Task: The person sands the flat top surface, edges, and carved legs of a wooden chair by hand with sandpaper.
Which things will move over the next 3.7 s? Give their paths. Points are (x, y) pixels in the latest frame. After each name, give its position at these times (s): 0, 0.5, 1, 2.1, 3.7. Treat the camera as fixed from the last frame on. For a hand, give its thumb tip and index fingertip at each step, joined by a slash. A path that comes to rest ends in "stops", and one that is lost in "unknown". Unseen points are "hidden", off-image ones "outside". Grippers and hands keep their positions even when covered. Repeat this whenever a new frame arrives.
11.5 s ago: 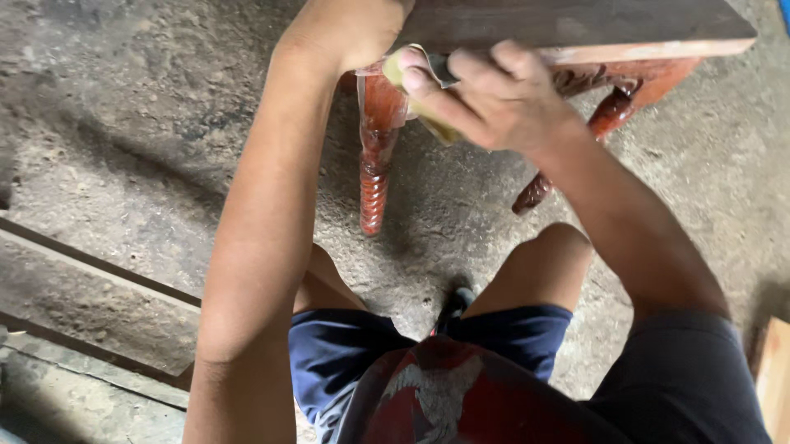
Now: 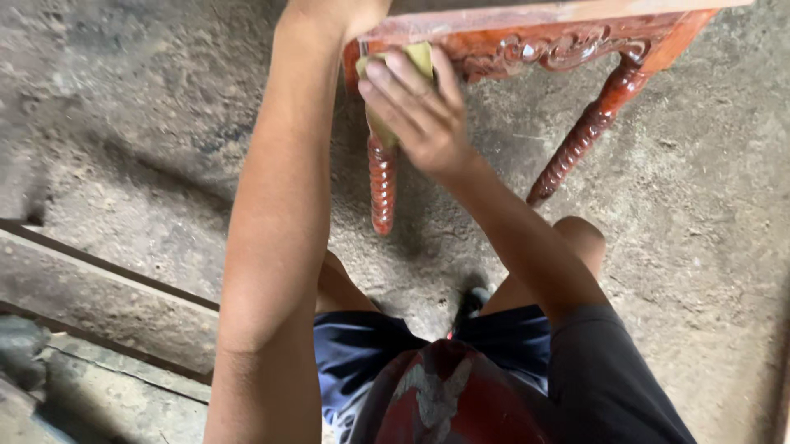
carved wooden chair: hidden (525, 31) hidden (568, 70) (568, 37)
folded sandpaper: (401, 76) (382, 93) (378, 121) (736, 8) outside
right hand: (388, 111)/(368, 99) (363, 116)/(349, 96) (390, 149)/(375, 120) (734, 4)/outside outside

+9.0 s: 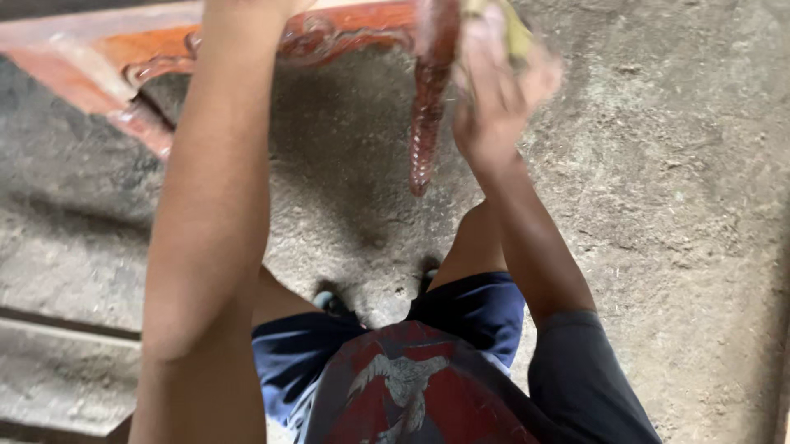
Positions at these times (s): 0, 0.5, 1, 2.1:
carved wooden chair: hidden (233, 44) (268, 55) (257, 80)
folded sandpaper: (504, 35) outside outside outside
right hand: (472, 74)/(458, 51) (508, 6)/outside outside outside

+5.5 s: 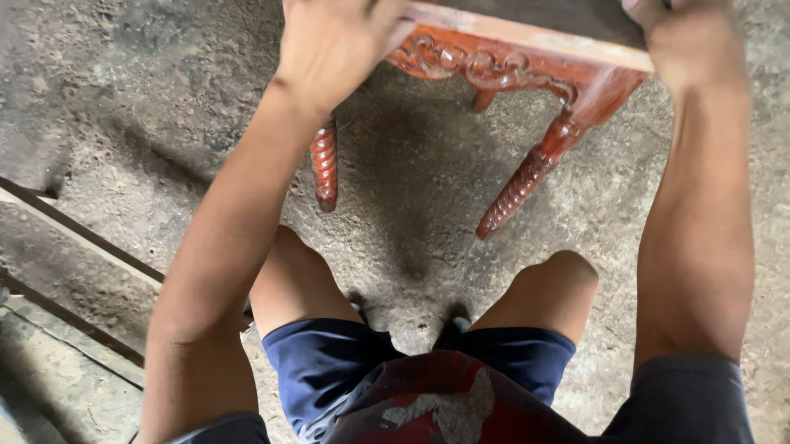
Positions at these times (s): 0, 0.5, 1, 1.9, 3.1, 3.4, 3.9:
carved wooden chair: (494, 43) (446, 38) (452, 28) (462, 45) (459, 51) (466, 57) (465, 61)
folded sandpaper: hidden (584, 75) (357, 79) (240, 44) (223, 60) (314, 119) (376, 120)
right hand: (638, 4)/(655, 16) (556, 99)/(562, 74) (348, 86)/(327, 61) (282, 72)/(287, 57) (249, 94)/(239, 61) (319, 139)/(305, 98) (360, 130)/(348, 102)

